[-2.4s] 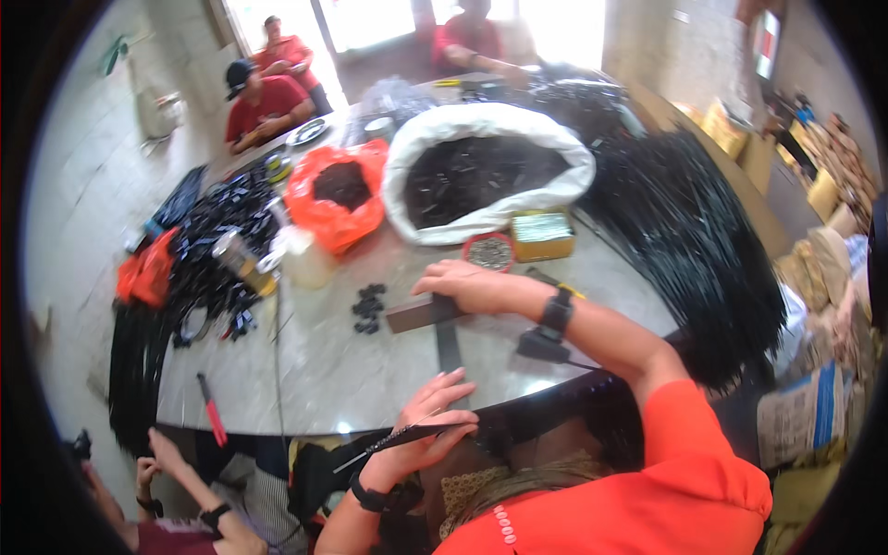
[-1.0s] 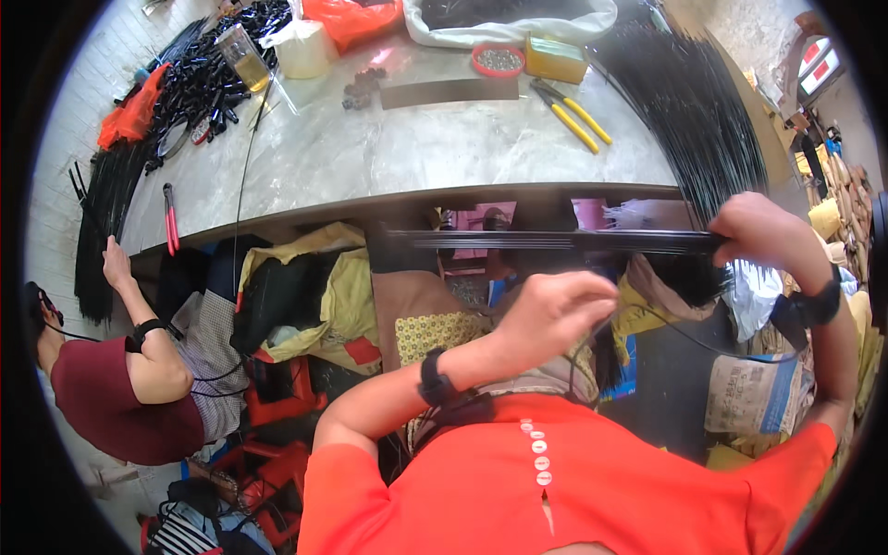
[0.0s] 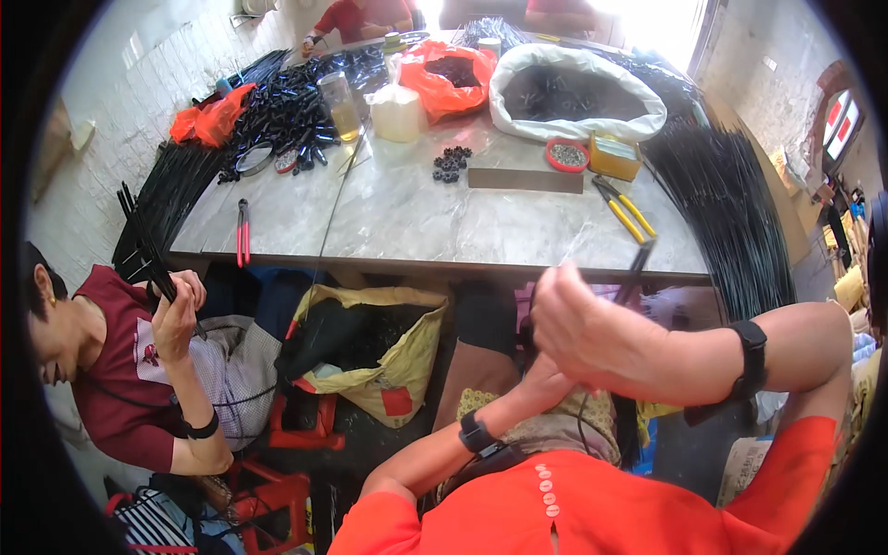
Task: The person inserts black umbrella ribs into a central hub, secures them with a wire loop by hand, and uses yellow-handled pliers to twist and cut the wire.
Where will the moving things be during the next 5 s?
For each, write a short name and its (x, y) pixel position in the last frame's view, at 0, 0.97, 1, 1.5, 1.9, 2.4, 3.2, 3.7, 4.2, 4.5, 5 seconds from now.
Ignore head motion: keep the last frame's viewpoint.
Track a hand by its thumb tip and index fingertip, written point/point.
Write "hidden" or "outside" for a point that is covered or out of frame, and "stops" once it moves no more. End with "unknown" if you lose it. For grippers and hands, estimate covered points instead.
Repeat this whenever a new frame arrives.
bundle of black umbrella ribs threaded with wire: (622, 298) (573, 296) (573, 297) (547, 339) (541, 359) (551, 357) stops
left hand: (592, 363)/(596, 353) (567, 331)/(568, 342) (564, 327)/(567, 342) (552, 319)/(559, 336) (544, 339)/(557, 353) (509, 267)/(515, 270) (518, 279)/(521, 276) (532, 297)/(529, 275) (536, 292)/(538, 284) (535, 294)/(536, 292) (533, 289)/(534, 282)
right hand: (582, 341)/(567, 305) (604, 217)/(568, 205) (604, 218)/(568, 207) (584, 293)/(574, 298) (540, 292)/(522, 299) (542, 298)/(524, 308) (542, 308)/(518, 314) (541, 319)/(521, 321) (543, 318)/(521, 322) (543, 316)/(522, 323) (535, 307)/(516, 314)

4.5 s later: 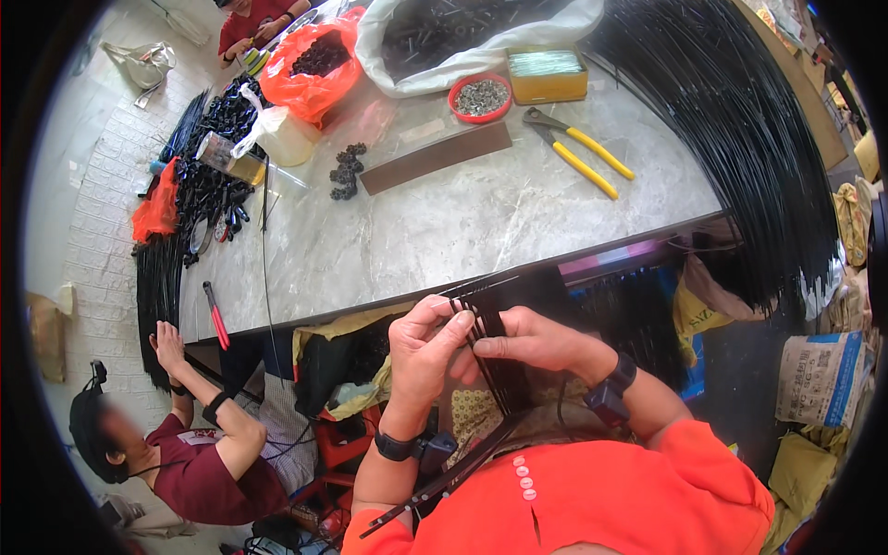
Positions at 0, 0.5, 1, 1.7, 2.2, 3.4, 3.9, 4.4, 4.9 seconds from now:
bundle of black umbrella ribs threaded with wire: (511, 390) (509, 385) (514, 384) (512, 376) (517, 371) (511, 383) (507, 404) stops
short black plastic hub: hidden hidden hidden hidden hidden (393, 241) (434, 291) stops
left hand: (468, 316)/(469, 312) (463, 311)/(464, 300) (370, 253)/(374, 251) (354, 173)/(354, 171) (403, 83)/(400, 73) (389, 243)/(401, 231) (428, 296)/(440, 283) stops
right hand: (480, 346)/(460, 356) (472, 332)/(455, 340) (489, 315)/(468, 322) (487, 310)/(476, 317) (493, 317)/(478, 322) (482, 320)/(472, 327) (479, 341)/(470, 345) unknown

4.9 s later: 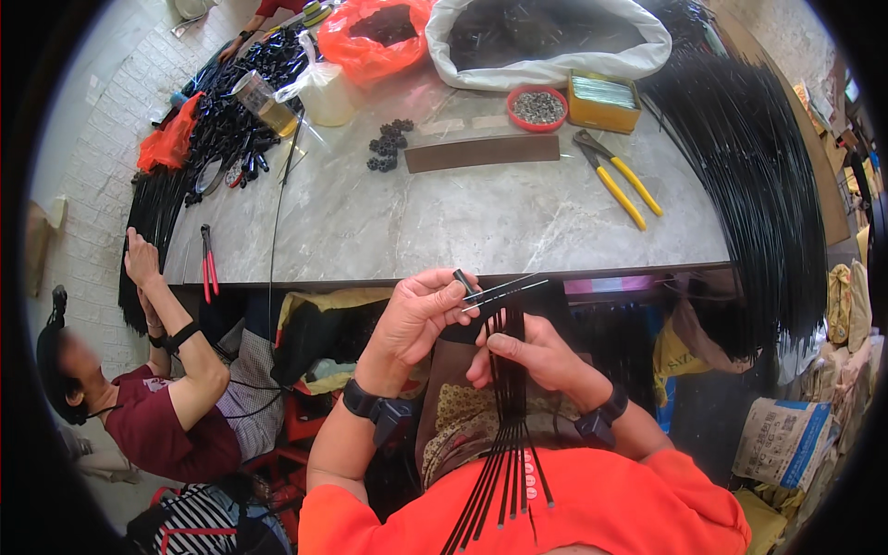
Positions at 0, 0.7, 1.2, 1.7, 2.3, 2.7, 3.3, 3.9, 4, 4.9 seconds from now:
short black plastic hub: (463, 282) (465, 281) (465, 282) (469, 280) (470, 282) (472, 283) (468, 282) (465, 283) (465, 283) (435, 302)
left hand: (459, 285)/(471, 278) (462, 284)/(472, 277) (462, 285)/(467, 282) (464, 285)/(474, 274) (464, 285)/(473, 280) (466, 287)/(474, 281) (467, 312)/(474, 277) (475, 311)/(469, 275) (475, 311)/(470, 276) (448, 327)/(439, 293)

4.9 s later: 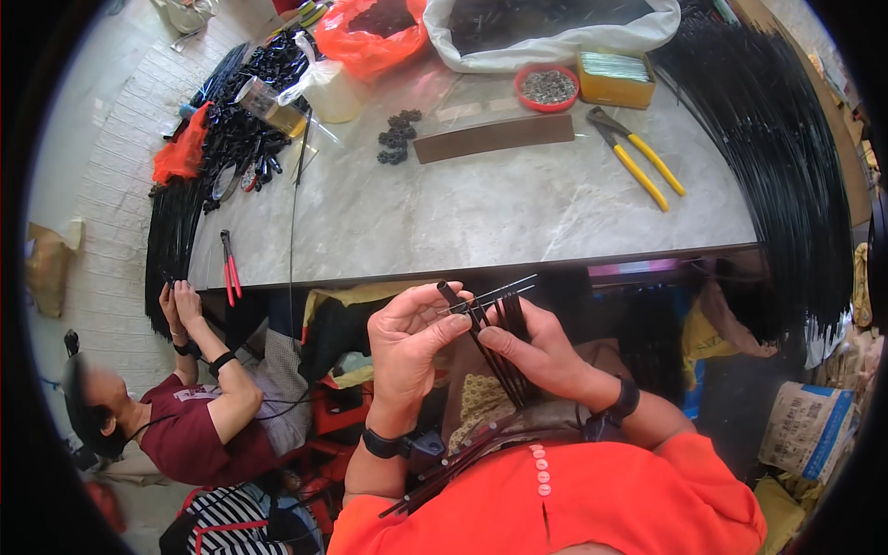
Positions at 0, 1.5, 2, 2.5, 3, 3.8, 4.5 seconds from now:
bundle of black umbrella ribs threaded with wire: (519, 391) (509, 387) (507, 387) stops
short black plastic hub: (451, 296) (435, 299) (436, 304) (426, 305) (425, 307) (424, 310) (421, 316)
left hand: (465, 321)/(455, 286) (441, 321)/(434, 291) (442, 333)/(435, 299) (430, 329)/(428, 300) (431, 334)/(424, 302) (429, 334)/(428, 312) (429, 336)/(423, 315)
right hand: (485, 336)/(487, 327) (469, 330)/(466, 326) (461, 334)/(462, 323) (464, 332)/(460, 327) (461, 333)/(459, 329) (449, 336)/(454, 322) (460, 334)/(455, 324)

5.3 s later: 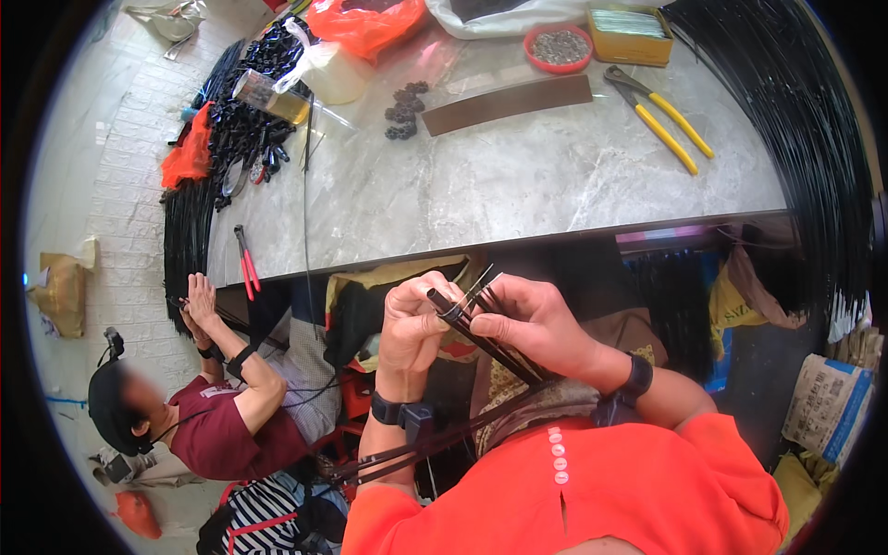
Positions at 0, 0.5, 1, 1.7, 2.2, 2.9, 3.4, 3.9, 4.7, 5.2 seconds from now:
bundle of black umbrella ribs threaded with wire: (529, 375) (539, 377) (542, 377) (551, 397) (564, 381) (570, 380) (576, 360) (584, 353) (587, 326) (586, 330)
short black plastic hub: (443, 302) (474, 293) (500, 292) (536, 308) (515, 298) (553, 275) (550, 248) (559, 243) (558, 253) (559, 257)
left hand: (447, 325)/(432, 296) (475, 316)/(473, 300) (498, 314)/(494, 298) (523, 326)/(526, 310) (514, 316)/(515, 307) (541, 294)/(548, 274) (509, 133)/(513, 125) (464, 47)/(462, 50) outside outside
right hand: (478, 321)/(477, 315) (499, 316)/(502, 303) (518, 318)/(514, 301) (544, 332)/(527, 325) (537, 323)/(524, 318) (567, 303)/(542, 301) (566, 277)/(553, 282) (573, 272)/(560, 277) (575, 276)/(561, 283) (575, 282)/(564, 287)

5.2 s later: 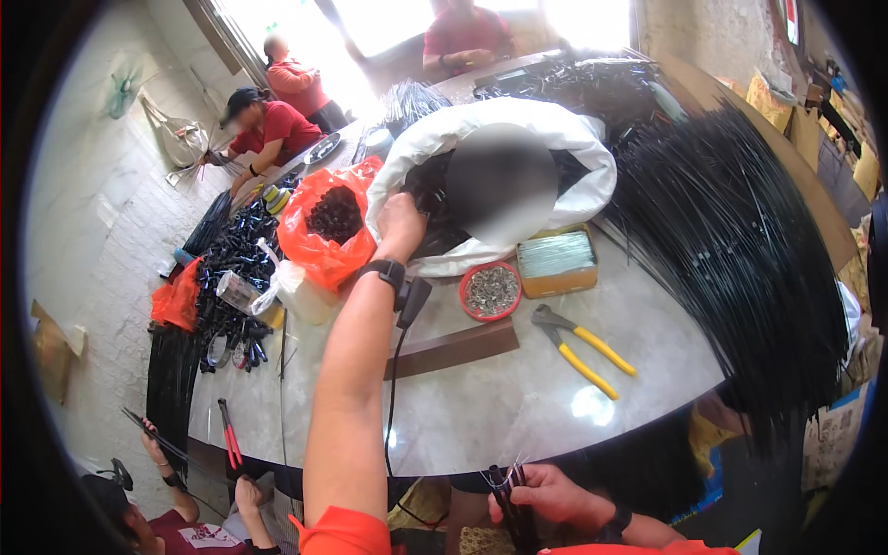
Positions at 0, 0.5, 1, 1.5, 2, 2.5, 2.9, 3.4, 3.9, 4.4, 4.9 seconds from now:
bundle of black umbrella ribs threaded with wire: (520, 529) (517, 534) (510, 551) outside stops
short black plastic hub: (495, 476) (497, 471) (477, 468) (467, 485) hidden hidden hidden hidden hidden hidden hidden
long black plastic runner hub: hidden (413, 195) (433, 369) (441, 454) (452, 463) (454, 469) (463, 468) (467, 467) stops
left hand: (419, 214)/(410, 208) (421, 201)/(406, 193) (429, 379)/(440, 357) (434, 464)/(446, 435) (443, 475)/(461, 441) (447, 477)/(464, 445) (461, 477)/(456, 460) (465, 476)/(471, 460) (466, 474)/(470, 462) (465, 471)/(466, 459) (471, 478)/(479, 454)
right hand: (509, 495)/(501, 498) (509, 491)/(497, 496) (492, 490)/(483, 494) (487, 504)/(479, 505) (485, 503)/(477, 504) (487, 503)/(478, 504) (491, 503)/(481, 503) (499, 502)/(487, 499) stops

